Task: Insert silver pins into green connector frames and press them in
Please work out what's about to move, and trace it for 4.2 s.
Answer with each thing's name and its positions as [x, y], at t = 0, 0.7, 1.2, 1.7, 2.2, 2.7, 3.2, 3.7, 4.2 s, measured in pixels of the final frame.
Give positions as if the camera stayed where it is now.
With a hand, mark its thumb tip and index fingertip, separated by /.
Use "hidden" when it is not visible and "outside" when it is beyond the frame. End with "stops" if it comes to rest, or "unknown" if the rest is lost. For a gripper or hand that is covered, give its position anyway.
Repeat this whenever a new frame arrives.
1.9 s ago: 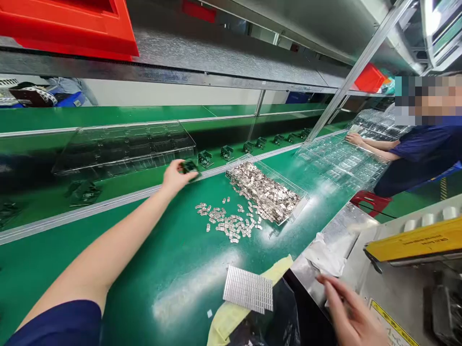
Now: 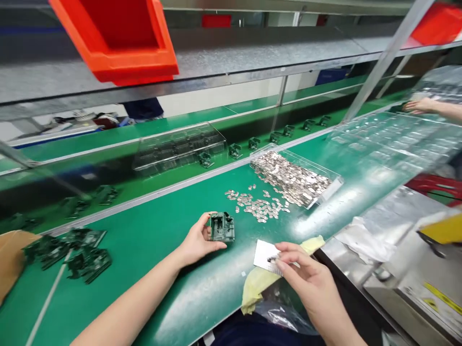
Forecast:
green connector frame: [222, 227] [269, 264] [269, 268] [276, 280] [293, 246] [302, 247] [301, 243] [304, 253] [306, 262]
left hand: [227, 246]/[221, 219] [271, 276]/[268, 252] [266, 272]/[264, 256] [270, 282]/[269, 265] [289, 254]/[286, 239] [294, 251]/[294, 235] [294, 249]/[292, 233] [300, 257]/[292, 241] [300, 268]/[297, 251]
right hand: [278, 261]/[278, 268] [276, 271]/[275, 278] [275, 269]/[277, 274] [280, 281]/[285, 285] [313, 289]/[307, 292] [293, 277]/[285, 285] [288, 285]/[290, 300] [320, 277]/[316, 273] [306, 265]/[307, 271]

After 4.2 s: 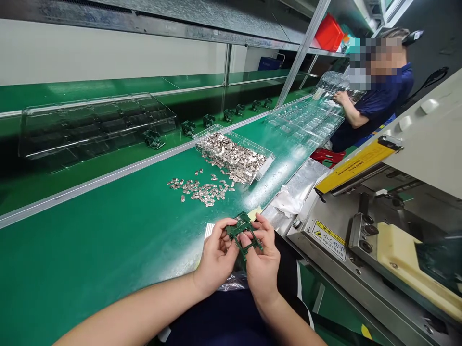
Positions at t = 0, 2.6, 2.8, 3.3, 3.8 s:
green connector frame: [440, 264] [177, 157] [133, 149] [140, 146] [140, 146]
green connector frame: hidden outside outside outside [69, 203]
left hand: [240, 239]/[237, 225] [182, 161]/[172, 148] [137, 148]/[119, 143] [27, 177]/outside [92, 201]/[77, 193]
right hand: [245, 235]/[246, 240] [312, 236]/[311, 228] [246, 194]/[241, 192] [226, 179]/[225, 183] [222, 180]/[224, 180]

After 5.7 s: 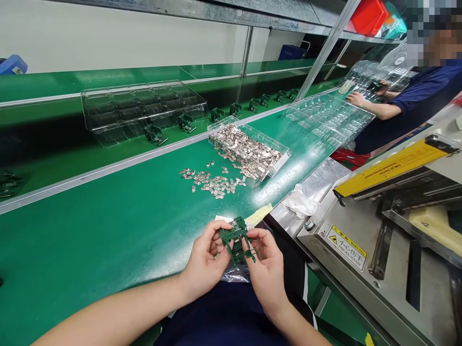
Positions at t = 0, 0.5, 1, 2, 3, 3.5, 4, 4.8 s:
green connector frame: [238, 240] [241, 242] [243, 246] [246, 246] [256, 211] [254, 210] [251, 219] [256, 234]
left hand: [234, 245]/[231, 231] [242, 247]/[235, 233] [244, 252]/[236, 235] [245, 251]/[236, 232] [251, 219]/[247, 205] [251, 216]/[243, 201] [250, 226]/[241, 210] [254, 240]/[247, 225]
right hand: [243, 240]/[245, 237] [244, 242]/[248, 242] [243, 250]/[240, 244] [257, 249]/[261, 241] [242, 243]/[242, 248] [247, 248]/[244, 252] [264, 237]/[264, 238] [255, 231]/[257, 236]

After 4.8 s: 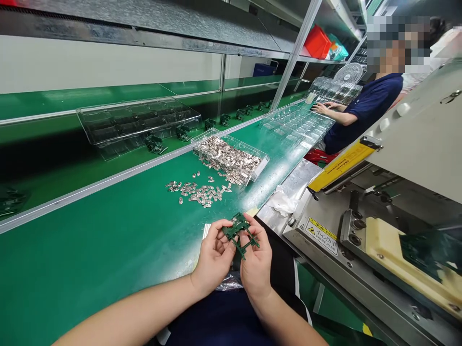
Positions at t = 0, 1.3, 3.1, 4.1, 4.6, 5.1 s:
green connector frame: [432, 256] [308, 241] [138, 149] [143, 146] stops
green connector frame: [240, 234] [441, 259] hidden hidden hidden hidden
green connector frame: hidden hidden [18, 183] [56, 182] [127, 218] [131, 215]
left hand: [240, 239]/[232, 227] [308, 246]/[297, 219] [152, 149]/[136, 142] [66, 175]/[47, 170] unknown
right hand: [240, 232]/[243, 237] [451, 274]/[451, 246] [278, 227]/[276, 219] [217, 182]/[217, 180] [212, 190]/[214, 184] [216, 185]/[216, 181]

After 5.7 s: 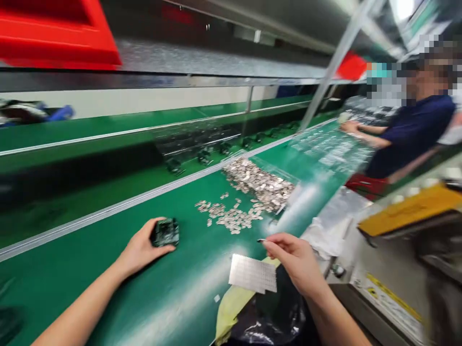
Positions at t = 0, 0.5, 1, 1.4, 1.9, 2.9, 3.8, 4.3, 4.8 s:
green connector frame: [165, 233] [246, 280] [251, 289] [250, 293] [250, 300] [261, 255] [260, 254] [271, 266] [279, 279]
small silver metal clip: [261, 240] [258, 287] hidden hidden hidden hidden hidden hidden hidden
left hand: [173, 245]/[167, 224] [262, 305]/[244, 262] [256, 303]/[252, 274] [251, 296]/[251, 279] [253, 304]/[251, 284] [265, 261]/[258, 244] [264, 260]/[257, 243] [272, 271]/[263, 253] [278, 286]/[270, 265]
right hand: [263, 243]/[262, 245] [262, 286]/[261, 295] [257, 291]/[258, 301] [258, 294]/[265, 296] [253, 303]/[265, 305] [265, 293]/[261, 299] [264, 296]/[263, 299] [291, 283]/[290, 280] [281, 277]/[286, 279]

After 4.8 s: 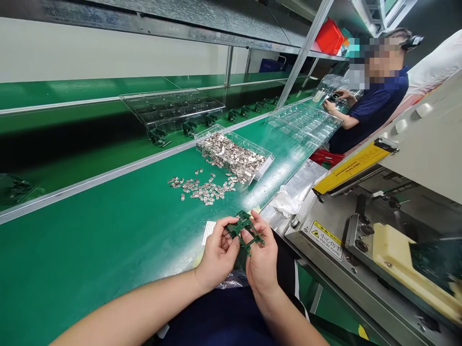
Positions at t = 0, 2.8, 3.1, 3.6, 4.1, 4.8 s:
green connector frame: [438, 264] [119, 146] [123, 147] stops
green connector frame: hidden [26, 173] [55, 180] [98, 190] [131, 219] [222, 236]
small silver metal clip: hidden hidden hidden hidden [219, 189] [237, 240]
left hand: [242, 236]/[237, 222] [131, 146]/[111, 141] [74, 152]/[49, 147] [100, 184]/[84, 178] [123, 240]/[105, 198] [233, 254]/[217, 225]
right hand: [245, 229]/[250, 231] [263, 211]/[260, 207] [219, 176]/[212, 178] [215, 180]/[217, 181] [215, 188]/[223, 190] [237, 242]/[237, 244]

